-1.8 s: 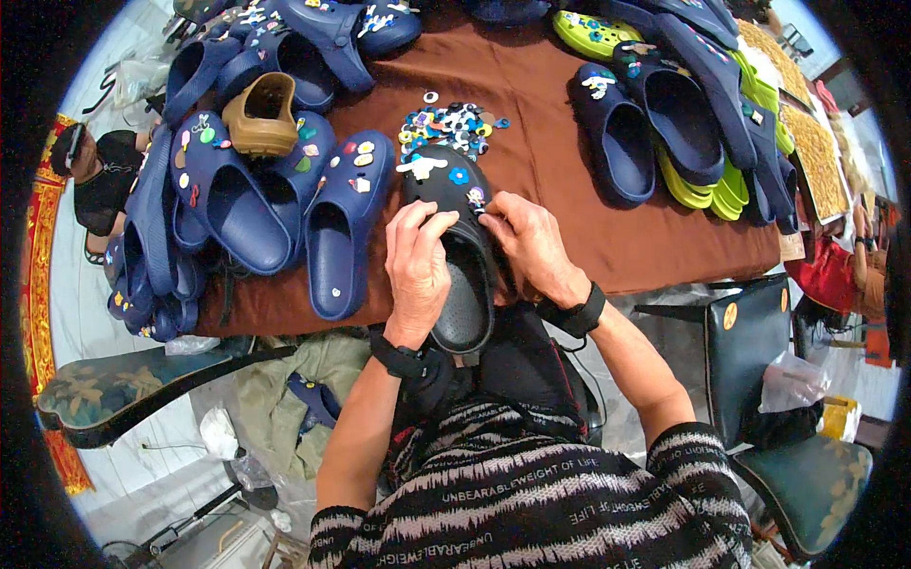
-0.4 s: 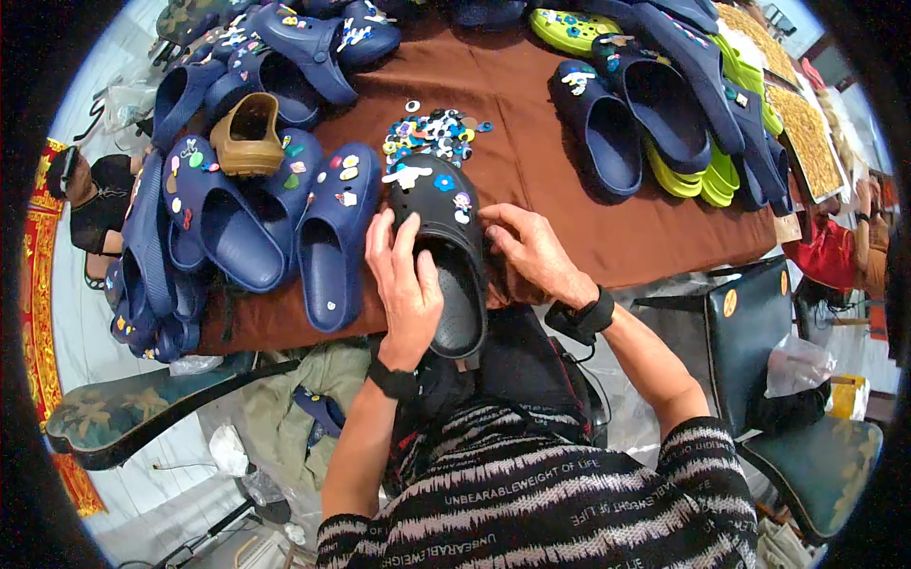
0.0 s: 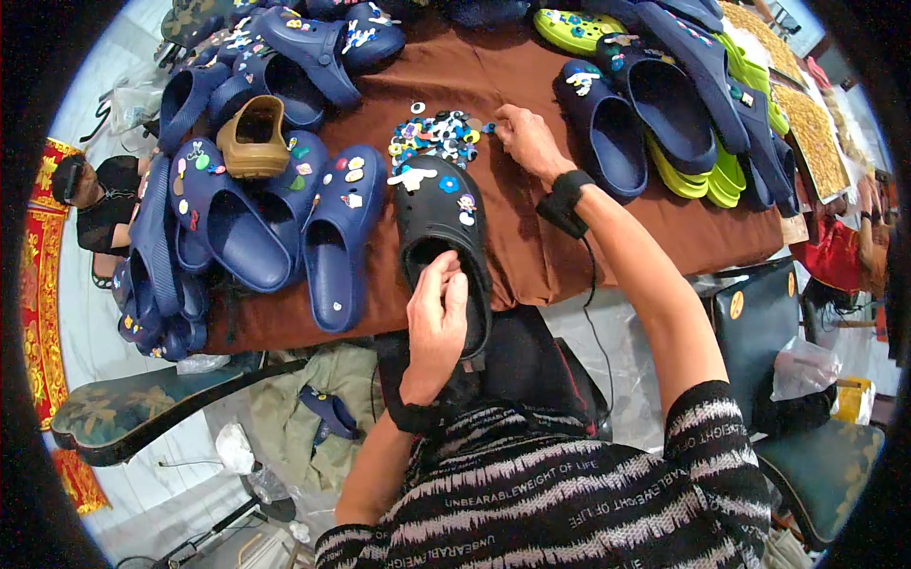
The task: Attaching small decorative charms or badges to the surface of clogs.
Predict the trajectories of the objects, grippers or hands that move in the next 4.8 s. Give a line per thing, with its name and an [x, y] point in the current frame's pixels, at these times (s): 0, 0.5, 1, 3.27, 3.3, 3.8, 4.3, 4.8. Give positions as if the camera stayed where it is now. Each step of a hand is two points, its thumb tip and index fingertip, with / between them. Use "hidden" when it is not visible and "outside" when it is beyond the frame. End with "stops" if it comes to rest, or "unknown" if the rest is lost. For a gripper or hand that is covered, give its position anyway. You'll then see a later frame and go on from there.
pink and white charm: [488, 129] [493, 140] [492, 191] [457, 228] [456, 228] [459, 222] [456, 227] [462, 218]
left hand: [457, 275]/[456, 256] [485, 261]/[465, 248] [461, 271]/[455, 252] [417, 254]/[416, 222] stops
right hand: [496, 127]/[497, 118] [500, 144]/[503, 135] [498, 195]/[505, 179] [483, 254]/[458, 240] [482, 254]/[456, 240] [481, 242]/[462, 225] [489, 248]/[458, 237] [489, 251]/[466, 228]

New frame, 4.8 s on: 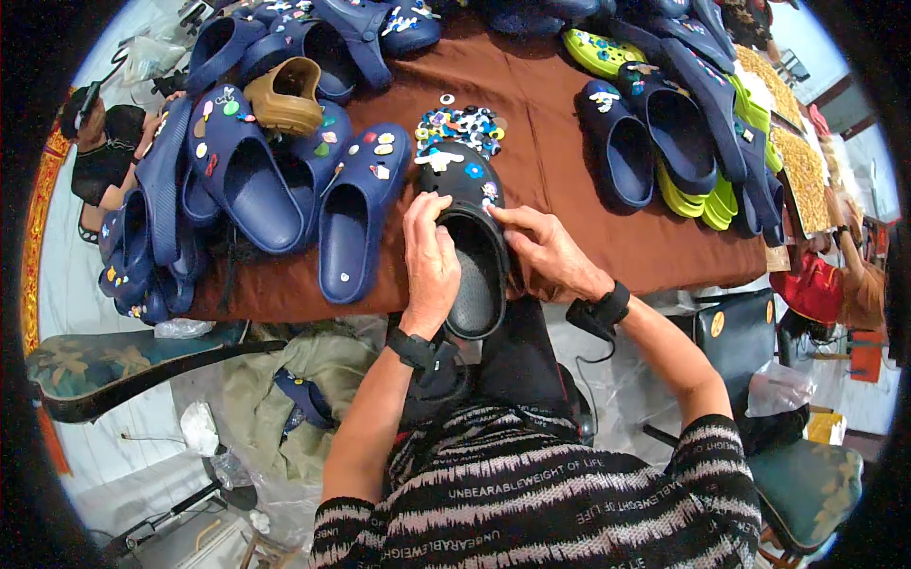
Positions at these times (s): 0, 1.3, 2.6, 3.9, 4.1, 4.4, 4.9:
round yellow charm: hidden hidden [480, 142] [448, 194] [452, 194] stops
left hand: [440, 231]/[444, 202] [448, 230]/[444, 198] [452, 257]/[433, 217] [450, 258]/[441, 215] [452, 259]/[443, 216] [448, 260]/[437, 217] [450, 260]/[435, 217]
right hand: [506, 242]/[486, 218] [492, 231]/[493, 207] [494, 139]/[494, 136] [466, 188]/[461, 184] [465, 183]/[462, 178] [517, 123]/[514, 121] [505, 158]/[509, 150]

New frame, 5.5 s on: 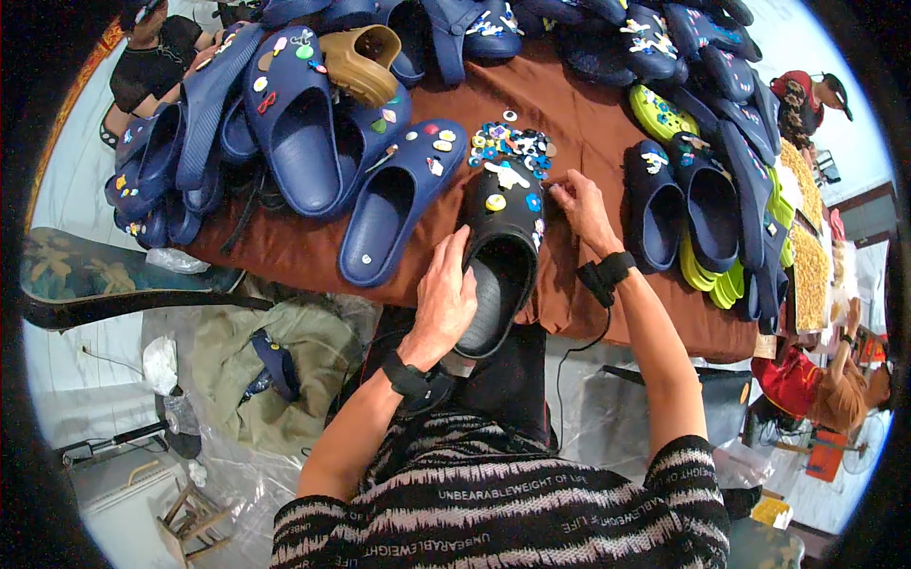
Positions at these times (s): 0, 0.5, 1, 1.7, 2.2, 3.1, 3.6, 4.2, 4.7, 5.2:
small white charm: [548, 185] [530, 211] [512, 231] [516, 207] [520, 205] [556, 176] hidden hidden hidden [562, 196]
left hand: [467, 270]/[462, 226] [486, 279]/[484, 226] [473, 269]/[478, 228] [491, 276]/[486, 238] [492, 232]/[484, 222] [472, 240]/[469, 217] [458, 278]/[448, 244] stops
right hand: [553, 189]/[556, 183] [534, 221]/[531, 206] [514, 241]/[510, 228] [521, 214]/[519, 207] [523, 209]/[520, 207] [552, 177]/[552, 176] [513, 184]/[508, 172] [506, 186]/[502, 176] [503, 184]/[508, 177] [568, 214]/[564, 222]

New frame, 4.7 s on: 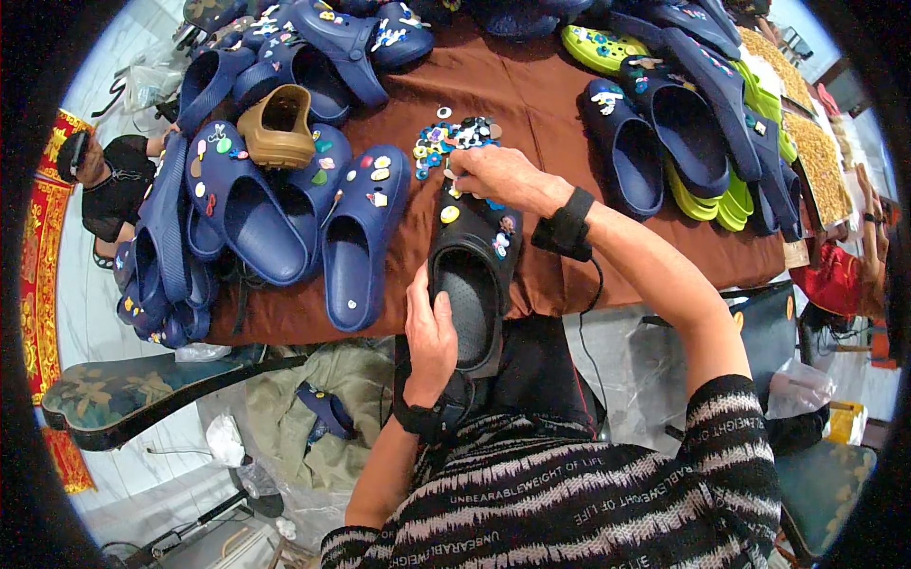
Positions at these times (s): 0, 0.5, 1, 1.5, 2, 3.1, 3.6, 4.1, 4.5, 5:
black clog: [471, 267] [472, 266] [474, 261] [567, 211] [779, 96] [770, 100] stops
navy clog with charms: [337, 48] [337, 48] [337, 48] [337, 48] [337, 48] [337, 48] [337, 48] [322, 50] [332, 82] [468, 249]
left hand: [440, 293]/[425, 262] [444, 295]/[423, 267] [447, 294]/[431, 270] [447, 311]/[455, 292] [466, 310]/[471, 293] [454, 306]/[456, 287] [386, 544]/[305, 505] [308, 356]/[298, 311] [398, 281]/[408, 260] [473, 287]/[424, 250]
right hand: [457, 186]/[462, 176] [532, 192]/[533, 200] [484, 322]/[530, 254] [615, 260]/[631, 214] [798, 117]/[805, 104] [479, 195]/[472, 191] [393, 75]/[395, 71] [352, 49]/[362, 62] [381, 88]/[398, 98] [473, 322]/[474, 296]

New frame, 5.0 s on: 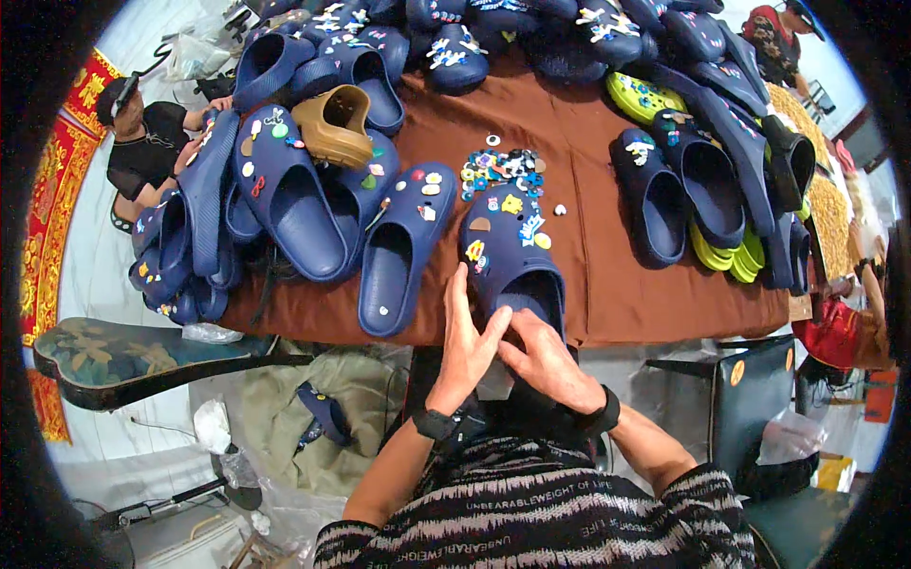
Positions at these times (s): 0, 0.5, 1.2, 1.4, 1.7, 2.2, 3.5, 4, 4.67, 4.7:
navy clog with charms: [512, 273] [511, 294] [508, 290] [508, 292] [506, 293] [508, 291] [509, 293] [512, 288] stops
blue and white lettering charm: [531, 228] [531, 228] [531, 246] [533, 249] [523, 245] hidden hidden hidden hidden hidden
left hand: [505, 310]/[460, 268] [480, 299]/[477, 263] [477, 292]/[482, 246] [482, 297]/[484, 252] [482, 294]/[483, 251] [476, 297]/[478, 253] [466, 297]/[473, 251] [476, 296]/[475, 252] stops
right hand: [500, 342]/[504, 319] [568, 234]/[567, 227] [527, 231]/[536, 225] [528, 236]/[536, 236] [519, 237]/[517, 233] [512, 205]/[525, 199] [500, 219]/[504, 209] [513, 213]/[522, 204] [525, 239]/[542, 234] [527, 238]/[542, 234]

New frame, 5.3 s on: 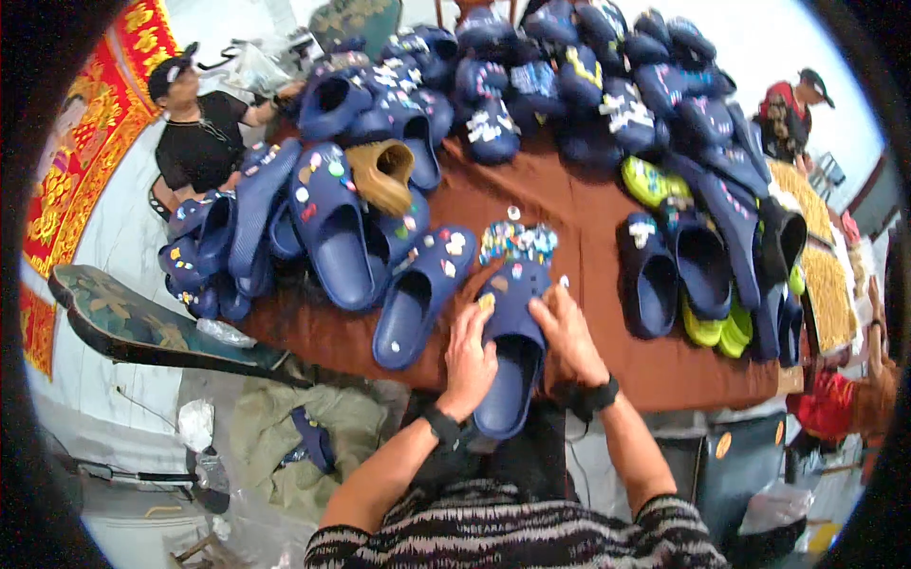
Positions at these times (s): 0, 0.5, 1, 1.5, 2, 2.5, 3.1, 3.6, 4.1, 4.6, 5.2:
small pink and blue charm: [517, 270] [517, 270] [511, 269] [513, 264] [509, 265] [535, 239] hidden hidden hidden hidden hidden
brown half-round charm: [500, 283] [500, 283] [500, 283] [500, 283] [500, 283] [500, 283] [489, 283] [493, 272] [542, 223] hidden hidden
right hand: [535, 303]/[545, 302] [540, 298]/[544, 302] [513, 276]/[520, 264] [518, 275]/[529, 266] [510, 279]/[521, 276] [529, 248]/[540, 247] [486, 288]/[490, 272] [499, 268]/[500, 260] [544, 224]/[543, 222] [491, 301]/[490, 297] [493, 297]/[486, 295]

